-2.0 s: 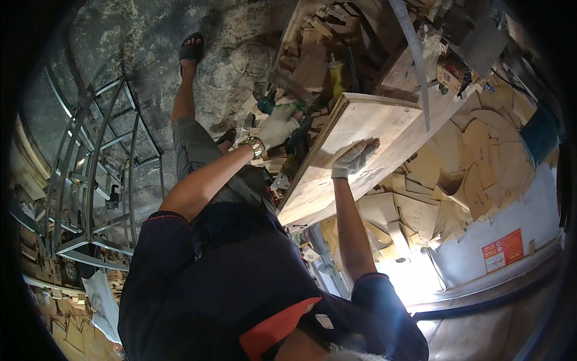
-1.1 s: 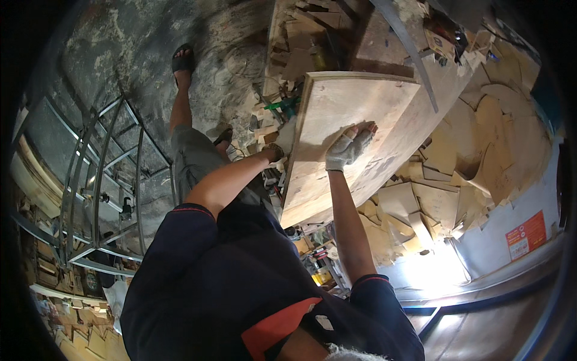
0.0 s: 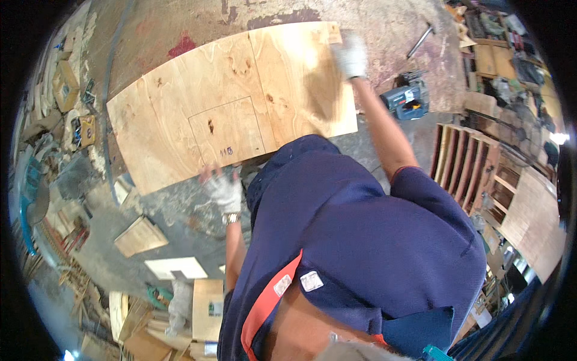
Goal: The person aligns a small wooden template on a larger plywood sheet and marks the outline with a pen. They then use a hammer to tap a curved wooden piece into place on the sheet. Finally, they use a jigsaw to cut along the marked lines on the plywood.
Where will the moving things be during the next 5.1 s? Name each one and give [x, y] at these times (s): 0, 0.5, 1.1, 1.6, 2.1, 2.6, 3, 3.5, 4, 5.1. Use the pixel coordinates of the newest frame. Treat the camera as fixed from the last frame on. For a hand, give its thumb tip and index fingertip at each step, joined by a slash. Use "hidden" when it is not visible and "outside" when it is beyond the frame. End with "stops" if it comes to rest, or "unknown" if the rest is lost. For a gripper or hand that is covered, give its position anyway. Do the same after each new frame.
curved plywood panel with marked outline: [233, 95] [239, 100] [231, 12] [184, 10] [180, 14] [181, 14] [180, 14] [180, 13] [179, 13] [177, 18]
steel claw hammer: [420, 42] [419, 42] [429, 25] [274, 26] [220, 18] [217, 22] [221, 16] [222, 19] [219, 26] outside
left hand: [233, 173]/[214, 162] [225, 165]/[225, 135] [151, 36]/[144, 14] outside outside outside outside outside outside outside
right hand: [329, 46]/[339, 37] [400, 52]/[407, 49] [420, 34]/[417, 29] [275, 29]/[275, 29] [230, 21]/[236, 20] [224, 23]/[228, 15] [225, 22]/[227, 13] [226, 20]/[236, 27] [224, 30]/[233, 35] outside

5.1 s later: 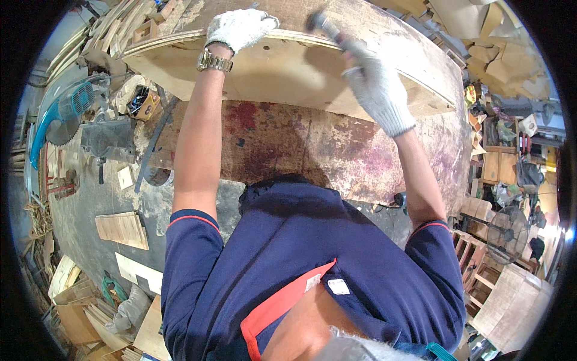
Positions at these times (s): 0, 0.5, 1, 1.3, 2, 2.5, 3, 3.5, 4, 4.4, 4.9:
curved plywood panel with marked outline: [288, 70] [288, 71] [289, 68] [287, 68] [288, 72] [282, 72] [304, 73] [300, 68] [304, 75] [314, 123] [279, 147]
steel claw hammer: [344, 43] [306, 85] [294, 93] [291, 96] [297, 116] [343, 159] [334, 162] [358, 169] [414, 134] stops
left hand: [272, 23]/[262, 19] [273, 21]/[260, 25] [274, 20]/[262, 21] [275, 20]/[263, 23] [276, 20]/[266, 15] [275, 21]/[264, 19] [249, 15]/[242, 11] [238, 15]/[238, 11] [241, 23]/[233, 22] [220, 98]/[216, 87] [245, 195]/[239, 180]
right hand: [358, 59]/[349, 32] [317, 94]/[303, 70] [304, 106]/[285, 84] [302, 106]/[285, 90] [301, 124]/[302, 117] [337, 162]/[338, 164] [330, 169]/[332, 170] [358, 168]/[355, 170] [419, 135]/[421, 133] [445, 168]/[416, 148] [370, 194]/[358, 187]

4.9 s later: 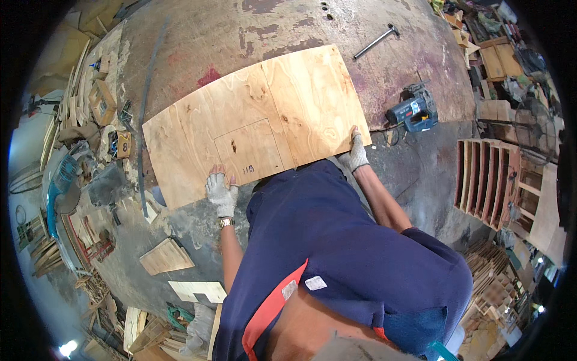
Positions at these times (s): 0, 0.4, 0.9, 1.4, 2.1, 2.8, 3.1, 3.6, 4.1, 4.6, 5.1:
curved plywood panel with marked outline: [252, 119] [256, 116] [255, 115] [248, 120] [247, 126] [247, 126] [249, 119] [260, 112] [281, 104] [279, 119] [287, 126]
blue and black jigsaw: [413, 110] [413, 110] [413, 110] [413, 110] [405, 111] [410, 100] [411, 124] [336, 192] [288, 187] [281, 200] [271, 217]
left hand: [232, 177]/[220, 166] [238, 177]/[225, 162] [236, 174]/[219, 160] [236, 167]/[213, 161] [256, 210]/[233, 211] [229, 223]/[215, 230] [170, 185]/[160, 188] [179, 178]/[193, 188] [213, 188]/[229, 193] [204, 189]/[198, 194] [220, 99]/[205, 90]
right hand: [357, 125]/[344, 123] [355, 132]/[346, 131] [361, 133]/[359, 134] [353, 137]/[351, 137] [430, 113]/[424, 114] [430, 103]/[423, 99] [424, 114]/[421, 116] [352, 192]/[352, 191] [306, 198]/[310, 192] [298, 214]/[307, 206] [290, 238]/[299, 226]

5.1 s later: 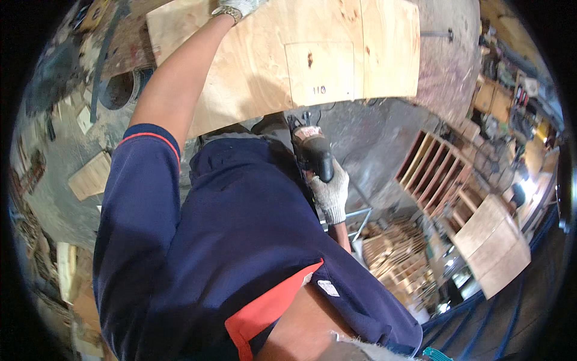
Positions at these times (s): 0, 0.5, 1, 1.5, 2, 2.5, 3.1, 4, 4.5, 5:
curved plywood panel with marked outline: [293, 45] [280, 54] [279, 54] [279, 54] [280, 54] [281, 56] [280, 59] stops
blue and black jigsaw: [311, 144] [301, 134] [301, 131] [303, 131] [303, 131] [302, 131] [302, 132] [302, 126] [302, 123] [302, 121]
right hand: [310, 171]/[319, 160] [297, 166]/[308, 157] [298, 163]/[308, 156] [301, 162]/[308, 154] [302, 162]/[307, 152] [301, 163]/[306, 150] [300, 165]/[306, 152] [301, 162]/[308, 145] stops

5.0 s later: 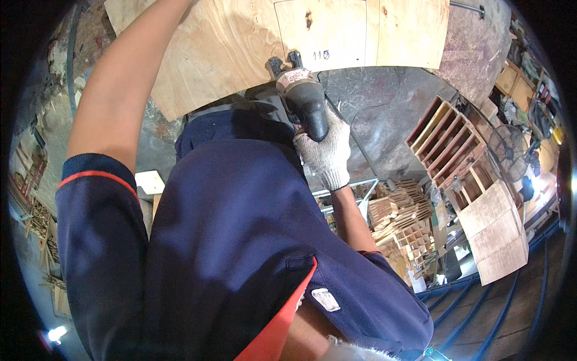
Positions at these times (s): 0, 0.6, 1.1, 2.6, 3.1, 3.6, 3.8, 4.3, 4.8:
curved plywood panel with marked outline: [287, 15] [282, 19] [282, 23] [288, 27] [288, 27] [290, 21] [290, 38] stops

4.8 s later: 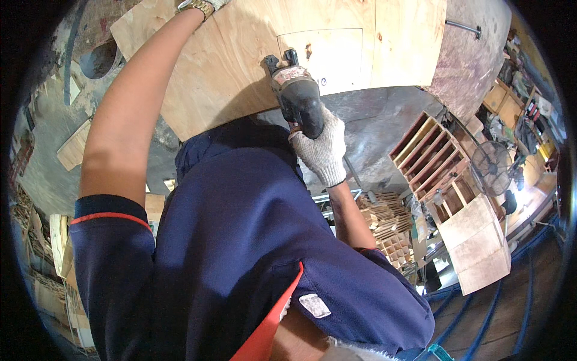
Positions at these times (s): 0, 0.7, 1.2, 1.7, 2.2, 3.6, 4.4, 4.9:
blue and black jigsaw: [295, 90] [296, 86] [296, 84] [295, 79] [295, 77] [295, 76] [289, 76] [291, 74]
right hand: [292, 130]/[302, 109] [291, 128]/[300, 107] [291, 127]/[301, 104] [298, 117]/[299, 99] [289, 121]/[302, 95] [297, 112]/[300, 99] [284, 121]/[301, 95] [292, 113]/[297, 97]

